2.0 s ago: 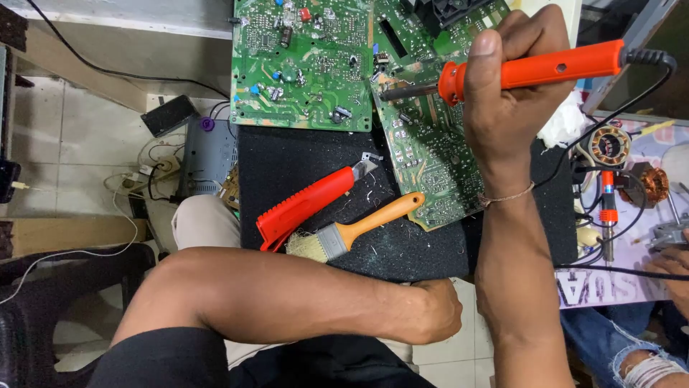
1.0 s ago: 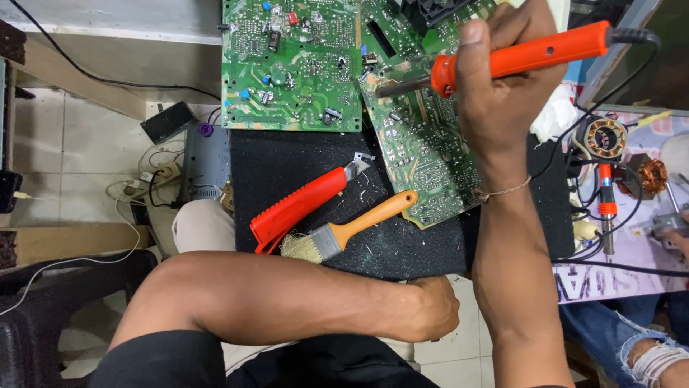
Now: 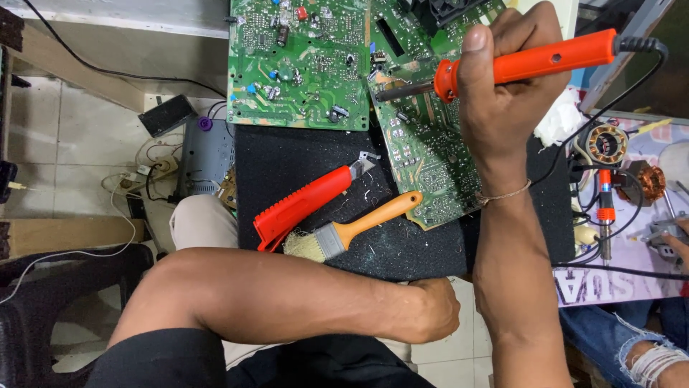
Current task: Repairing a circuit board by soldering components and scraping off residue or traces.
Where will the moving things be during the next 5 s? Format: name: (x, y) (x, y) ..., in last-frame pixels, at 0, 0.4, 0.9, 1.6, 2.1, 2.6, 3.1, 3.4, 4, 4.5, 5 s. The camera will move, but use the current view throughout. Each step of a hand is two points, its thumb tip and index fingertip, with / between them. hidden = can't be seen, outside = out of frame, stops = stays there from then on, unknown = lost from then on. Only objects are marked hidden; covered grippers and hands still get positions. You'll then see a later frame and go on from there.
right hand: (477, 26)/(495, 65) (490, 28)/(504, 62) (475, 30)/(494, 65) (464, 35)/(484, 62) (482, 20)/(496, 55) (488, 19)/(501, 57) (486, 20)/(495, 56) (467, 29)/(490, 63) (480, 22)/(497, 53) (467, 28)/(487, 55) (479, 17)/(501, 57)

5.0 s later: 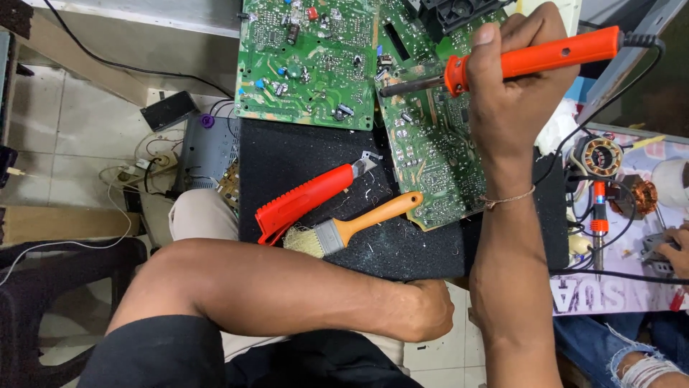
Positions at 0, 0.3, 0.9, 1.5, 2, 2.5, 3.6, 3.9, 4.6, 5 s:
orange-handled soldering iron with black cord: (506, 65) (520, 62) (511, 64) (512, 72) (505, 71) (517, 69) (501, 76) (507, 74) (504, 75) (501, 74)
right hand: (484, 24)/(504, 63) (506, 17)/(519, 62) (493, 21)/(510, 60) (493, 31)/(512, 61) (481, 30)/(505, 64) (495, 31)/(518, 60) (474, 37)/(500, 66) (482, 35)/(506, 60) (479, 34)/(503, 63) (478, 35)/(501, 65)

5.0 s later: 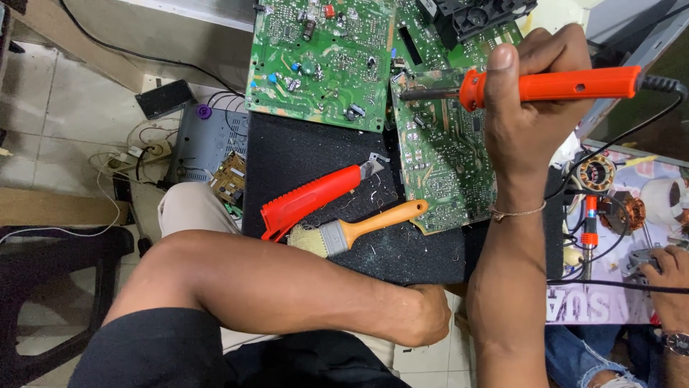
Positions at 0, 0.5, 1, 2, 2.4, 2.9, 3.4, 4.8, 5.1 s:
right hand: (506, 47)/(523, 79) (495, 51)/(515, 78) (501, 53)/(520, 82) (523, 41)/(535, 74) (490, 46)/(513, 78) (510, 45)/(527, 75) (514, 46)/(533, 77) (506, 46)/(524, 78) (503, 47)/(519, 80)

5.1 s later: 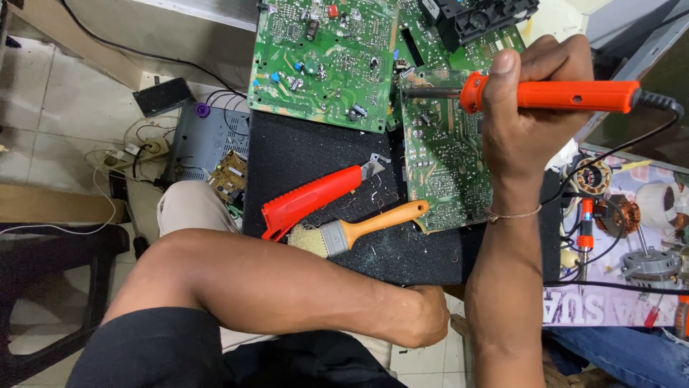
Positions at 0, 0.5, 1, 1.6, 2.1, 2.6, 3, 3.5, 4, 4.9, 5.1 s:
orange-handled soldering iron with black cord: (523, 94) (525, 94) (536, 91) (528, 89) (534, 87) (537, 90) (537, 89) (533, 86) (533, 86) (540, 86) (541, 85)
right hand: (508, 50)/(523, 83) (510, 49)/(526, 83) (523, 47)/(538, 79) (513, 45)/(529, 80) (521, 46)/(532, 77) (523, 44)/(536, 80) (523, 43)/(534, 81) (520, 39)/(532, 79) (520, 38)/(534, 79) (532, 42)/(539, 82) (532, 39)/(538, 82)

